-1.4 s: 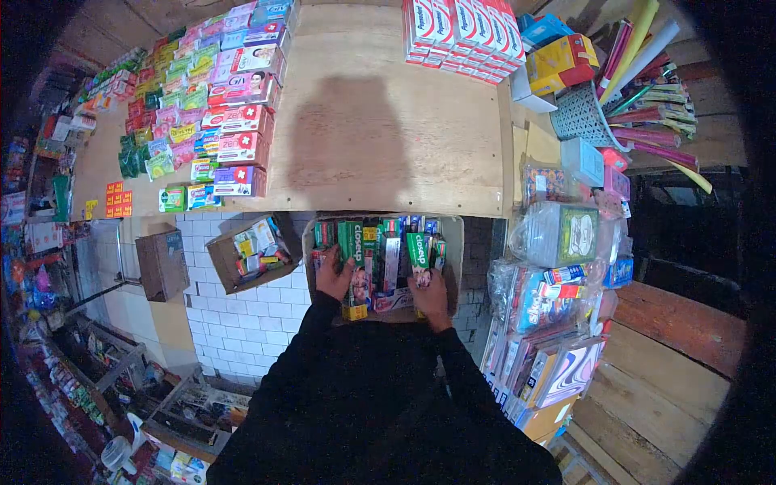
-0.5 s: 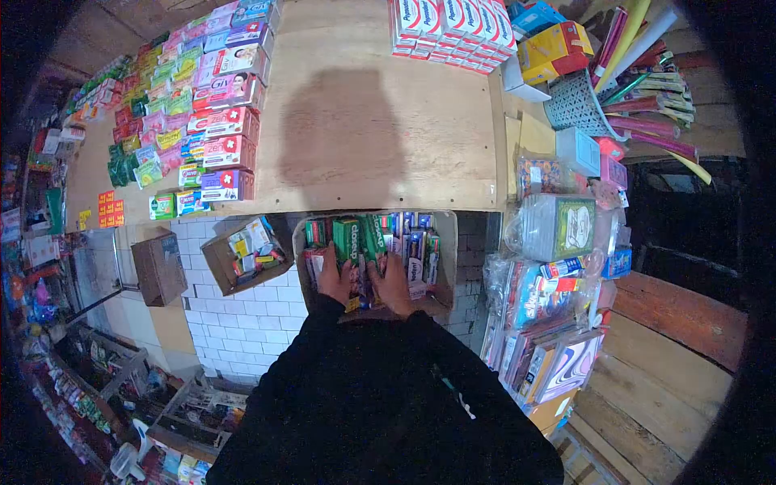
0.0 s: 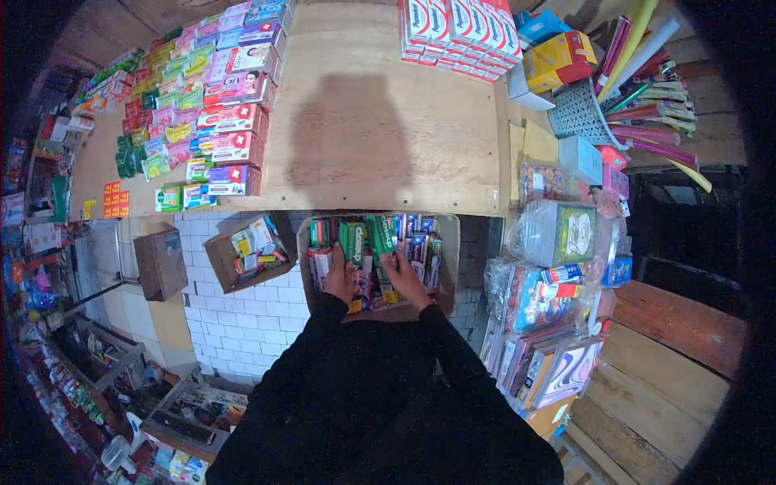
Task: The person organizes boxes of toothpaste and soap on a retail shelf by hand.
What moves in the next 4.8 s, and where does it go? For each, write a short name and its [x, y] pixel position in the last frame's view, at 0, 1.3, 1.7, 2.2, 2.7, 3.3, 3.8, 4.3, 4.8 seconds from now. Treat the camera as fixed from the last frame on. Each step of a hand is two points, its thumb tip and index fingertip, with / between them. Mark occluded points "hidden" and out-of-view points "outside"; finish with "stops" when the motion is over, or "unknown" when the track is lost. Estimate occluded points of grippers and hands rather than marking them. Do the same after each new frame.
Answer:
green Closeup toothpaste box: [354, 264] [348, 258] [357, 181] [362, 85] [367, 71] [375, 25] [376, 19] stops
green Closeup toothpaste box: [384, 257] [391, 244] [385, 175] [380, 80] [386, 70] [393, 23] stops
left hand: [351, 264]/[336, 243] [338, 250]/[331, 233] [352, 170]/[343, 160] [358, 78]/[348, 67] [368, 120]/[353, 85] [379, 63]/[364, 37] [375, 57]/[363, 34] stops
right hand: [384, 259]/[390, 253] [393, 269]/[416, 239] [375, 187]/[394, 167] [372, 86]/[382, 76] [390, 116]/[395, 97] [397, 58]/[402, 57] stops

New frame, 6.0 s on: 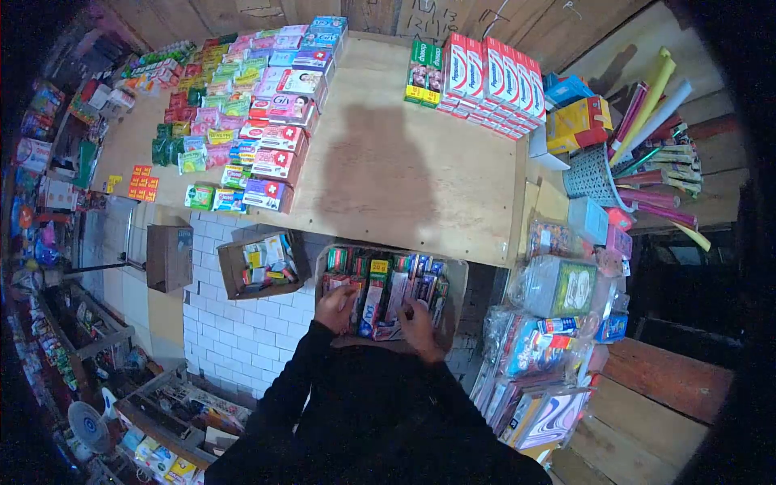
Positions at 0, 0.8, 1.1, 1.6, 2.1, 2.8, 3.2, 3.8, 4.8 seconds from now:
green Closeup toothpaste box: [375, 293] [400, 313] [414, 323] [447, 337] [436, 311] [427, 289] [433, 239] [441, 45] [454, 62]
green Closeup toothpaste box: hidden hidden hidden hidden [385, 286] [402, 280] [397, 248] [417, 54] [418, 67]
left hand: [353, 295]/[353, 288] [378, 279]/[384, 271] [387, 265]/[387, 257] [386, 298]/[391, 275] [391, 298]/[392, 277] [405, 294]/[394, 260] [397, 244]/[395, 229] [415, 57]/[411, 52] [423, 99]/[397, 74]
right hand: [402, 313]/[407, 302] [403, 306]/[415, 296] [419, 333]/[436, 320] [455, 340]/[472, 332] [436, 311]/[452, 297] [419, 303]/[443, 279] [422, 259]/[443, 233] [429, 54]/[448, 51] [455, 43]/[460, 50]

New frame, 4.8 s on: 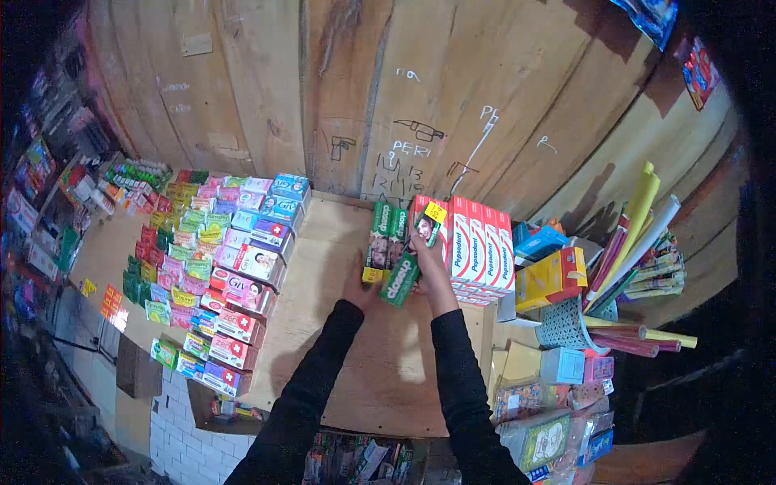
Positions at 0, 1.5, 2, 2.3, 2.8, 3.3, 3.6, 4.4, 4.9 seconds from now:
green Closeup toothpaste box: [412, 252] [390, 200] [399, 230] [397, 234] [394, 240] stops
left hand: [382, 281]/[357, 251] [386, 281]/[362, 251] [382, 279]/[358, 252] [386, 280]/[360, 252] [376, 271]/[364, 252] [376, 272]/[365, 252] [377, 272]/[365, 252] [350, 329]/[347, 318] [334, 474]/[334, 466]
right hand: [413, 229]/[421, 228] [379, 199]/[395, 176] [409, 244]/[394, 242] [402, 245]/[392, 237] [393, 285]/[397, 288] [398, 276]/[388, 285] [396, 278]/[390, 290] [401, 357]/[395, 357] [385, 475]/[383, 472]

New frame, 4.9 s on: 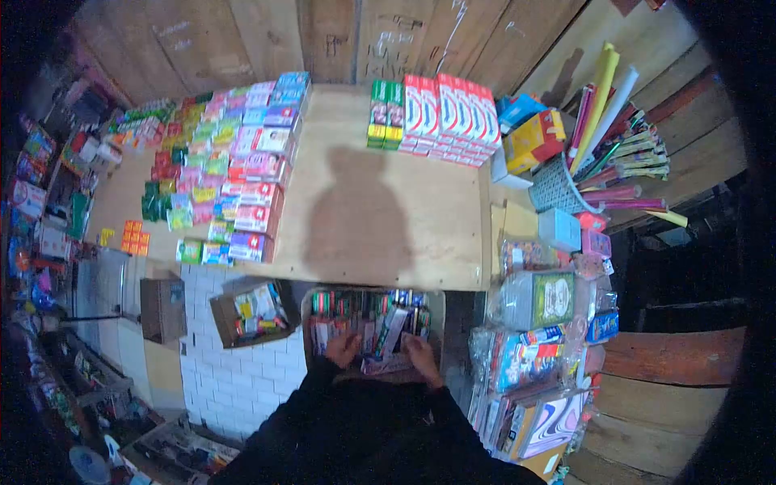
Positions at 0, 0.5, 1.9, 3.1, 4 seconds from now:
white and green Ciptadent toothpaste box: hidden hidden [411, 355] [375, 382] [360, 360]
white and green Ciptadent toothpaste box: hidden hidden [352, 331] [327, 375] [307, 332]
left hand: [359, 338]/[358, 333] [366, 341]/[365, 333] [360, 341]/[352, 322] [332, 360]/[333, 350] [306, 328]/[305, 312]
right hand: [407, 341]/[405, 340] [373, 310]/[391, 302] [444, 349]/[437, 348] [386, 361]/[372, 362] [351, 367]/[369, 355]

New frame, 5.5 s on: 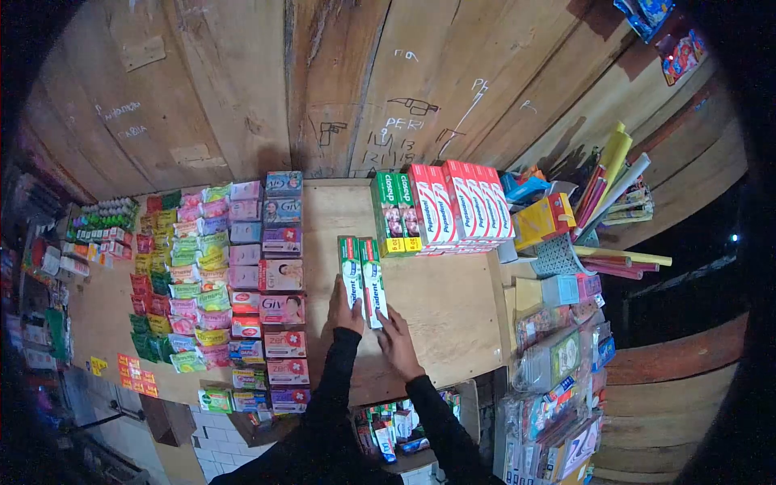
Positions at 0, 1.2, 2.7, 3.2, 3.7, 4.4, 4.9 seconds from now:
white and green Ciptadent toothpaste box: [373, 283] [370, 220] stops
white and green Ciptadent toothpaste box: [352, 278] [354, 218] stops
left hand: [357, 300]/[340, 277] [372, 242]/[342, 215] [362, 224]/[340, 209] [369, 228]/[342, 209] [409, 366]/[407, 358] [388, 446]/[387, 439] [375, 449]/[372, 441]
right hand: [378, 335]/[379, 312] [386, 250]/[395, 231] [388, 248]/[395, 234] [388, 249]/[396, 234] [428, 389]/[425, 383] [404, 421]/[409, 417] [390, 419]/[397, 406]

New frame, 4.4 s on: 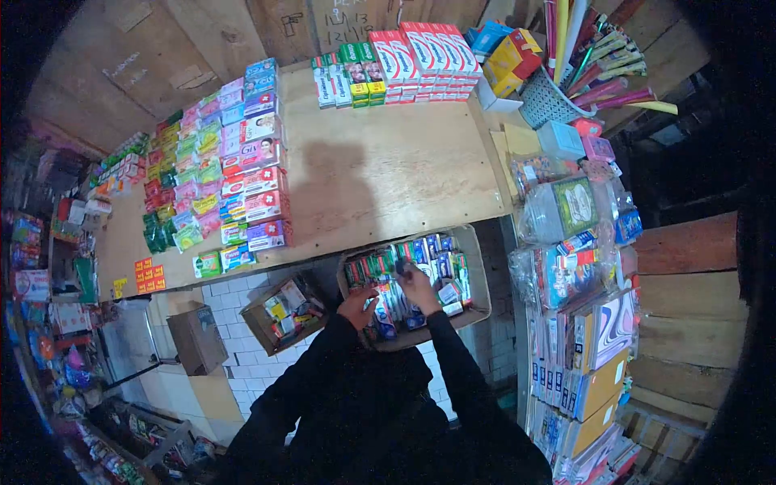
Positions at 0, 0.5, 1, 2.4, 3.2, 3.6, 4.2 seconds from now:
Ciptadent toothpaste box with yellow end: hidden hidden [432, 302] [417, 287] [440, 287] [428, 281] [398, 244]
white and green Ciptadent toothpaste box: hidden hidden hidden [394, 293] [382, 289] [369, 278] [359, 257]
left hand: [376, 301]/[375, 294] [360, 303]/[357, 294] [369, 268]/[366, 253] [394, 297]/[398, 284] [371, 252]/[376, 238] [355, 231]/[376, 238] [338, 208]/[357, 216]
right hand: [397, 275]/[403, 273] [384, 276]/[390, 260] [443, 308]/[458, 297] [411, 295]/[426, 268] [439, 277]/[459, 261] [455, 247]/[444, 241] [383, 201]/[390, 193]

